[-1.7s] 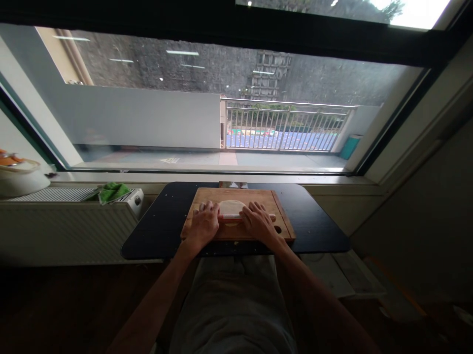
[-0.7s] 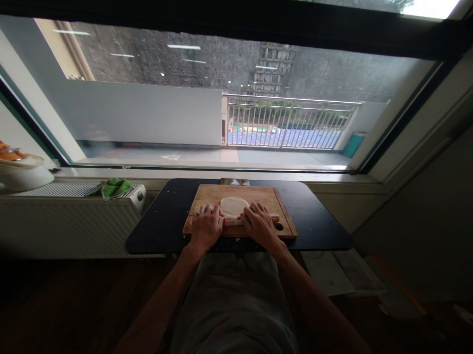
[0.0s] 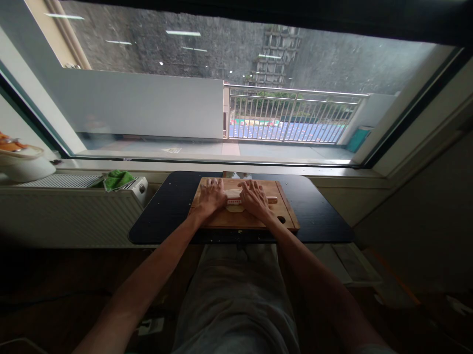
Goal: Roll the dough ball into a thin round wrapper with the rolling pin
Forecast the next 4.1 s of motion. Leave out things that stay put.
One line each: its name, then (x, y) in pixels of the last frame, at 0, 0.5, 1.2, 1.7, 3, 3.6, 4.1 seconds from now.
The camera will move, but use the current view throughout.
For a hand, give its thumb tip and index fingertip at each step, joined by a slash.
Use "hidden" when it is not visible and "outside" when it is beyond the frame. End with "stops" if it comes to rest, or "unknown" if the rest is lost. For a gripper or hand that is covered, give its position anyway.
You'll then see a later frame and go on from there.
left hand: (222, 189)/(222, 183) (222, 188)/(223, 187) (221, 194)/(224, 194) (223, 189)/(224, 188) (222, 203)/(226, 200) (221, 203)/(225, 196) (216, 196)/(217, 188)
right hand: (243, 192)/(240, 186) (242, 192)/(241, 183) (240, 199)/(239, 190) (238, 193)/(235, 184) (240, 199)/(237, 194) (240, 199)/(239, 192) (234, 186)/(232, 185)

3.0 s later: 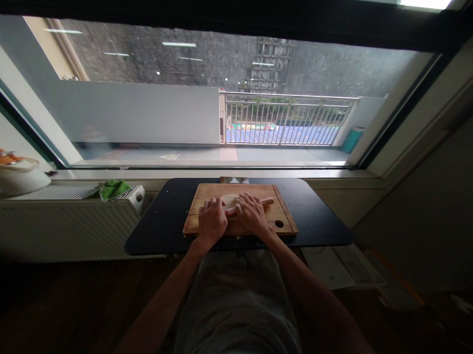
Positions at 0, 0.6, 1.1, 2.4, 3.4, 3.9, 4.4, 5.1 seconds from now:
wooden rolling pin: (234, 209) (235, 210) (231, 202) (233, 206) (227, 196) (231, 205) (231, 206) (226, 198)
left hand: (219, 209)/(223, 206) (218, 209)/(222, 202) (212, 202)/(214, 194) (212, 202)/(208, 194) (211, 202)/(206, 193) (209, 201)/(204, 193) stops
right hand: (237, 204)/(234, 199) (237, 204)/(236, 197) (231, 191)/(229, 190) (229, 197)/(233, 203) (224, 183)/(230, 190) (227, 198)/(230, 205) (225, 195)/(229, 202) (222, 189)/(226, 193)

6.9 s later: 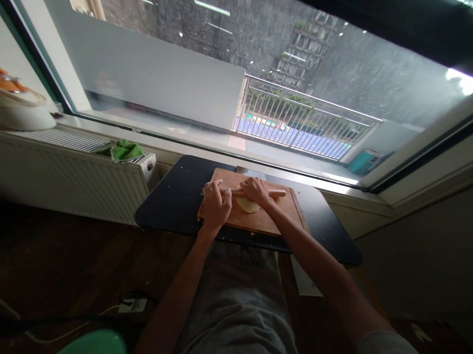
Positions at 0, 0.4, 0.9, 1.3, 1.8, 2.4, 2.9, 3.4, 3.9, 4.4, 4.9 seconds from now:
wooden rolling pin: (245, 193) (249, 204) (247, 199) (247, 192) (247, 198) (248, 194) (247, 192) (248, 201) (249, 199) (246, 189) (248, 199)
left hand: (225, 189)/(223, 181) (227, 189)/(225, 183) (227, 191)/(227, 185) (229, 191)/(230, 187) stops
right hand: (242, 182)/(245, 188) (244, 192)/(244, 199) (242, 187)/(242, 194) (240, 179)/(240, 186) (240, 188)/(241, 195) (238, 183)/(240, 189) (237, 184)/(238, 187) (243, 204)/(242, 202) (241, 202)/(239, 189) (237, 186)/(232, 179) (241, 194)/(239, 198)

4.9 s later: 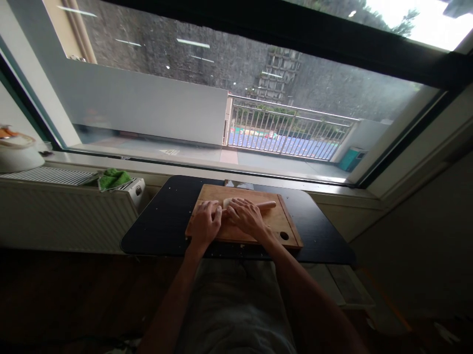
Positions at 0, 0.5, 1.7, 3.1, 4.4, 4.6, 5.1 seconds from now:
wooden rolling pin: (236, 210) (236, 212) (239, 221) (238, 213) (237, 206) stops
right hand: (229, 207)/(227, 211) (227, 205)/(225, 206) (227, 217)/(226, 206) (218, 213)/(217, 199) (213, 220)/(214, 201) (220, 218)/(217, 203) (250, 212)/(245, 201)

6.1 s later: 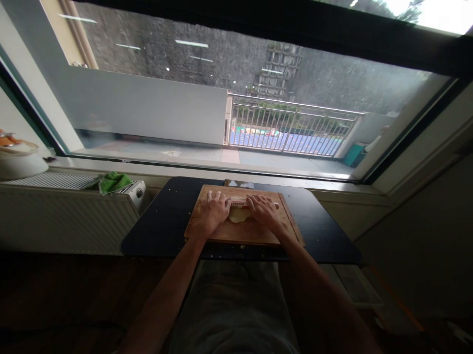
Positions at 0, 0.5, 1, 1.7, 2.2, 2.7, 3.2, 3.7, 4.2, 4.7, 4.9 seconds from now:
wooden rolling pin: (239, 204) (241, 214) (242, 208) (244, 203) (243, 204) stops
left hand: (230, 199)/(227, 201) (235, 209)/(234, 211) (236, 202)/(236, 199) (236, 196)/(235, 195) (236, 195)/(230, 199) (224, 193)/(221, 199) (227, 195)/(223, 196) (229, 196)/(226, 198) (231, 202)/(226, 205) (231, 195)/(227, 199) (231, 196)/(227, 198)
right hand: (251, 206)/(246, 197) (247, 213)/(246, 205) (248, 206)/(245, 197) (251, 199)/(248, 193) (263, 195)/(261, 202) (263, 194)/(259, 194) (258, 199)/(251, 193) (251, 200)/(250, 190) (251, 204)/(250, 208) (250, 198)/(249, 198) (250, 200)/(247, 199)

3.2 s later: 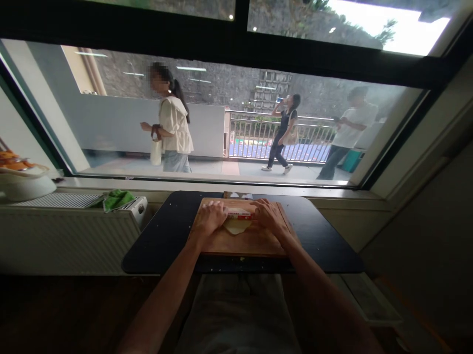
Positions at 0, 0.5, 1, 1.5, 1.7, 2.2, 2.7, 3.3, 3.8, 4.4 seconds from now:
left hand: (226, 207)/(223, 209) (228, 208)/(225, 210) (230, 214)/(225, 218) (230, 207)/(227, 211) (230, 208)/(226, 211) (231, 213)/(225, 218) (230, 206)/(226, 210) (230, 212)/(225, 215) (229, 219)/(228, 217) (229, 205)/(228, 203)
right hand: (257, 209)/(249, 204) (250, 211)/(248, 202) (250, 215)/(249, 219) (249, 210)/(248, 209) (249, 211)/(246, 210) (251, 214)/(249, 217) (248, 209)/(248, 209) (251, 211)/(250, 215) (252, 217)/(250, 220) (250, 207)/(247, 201)

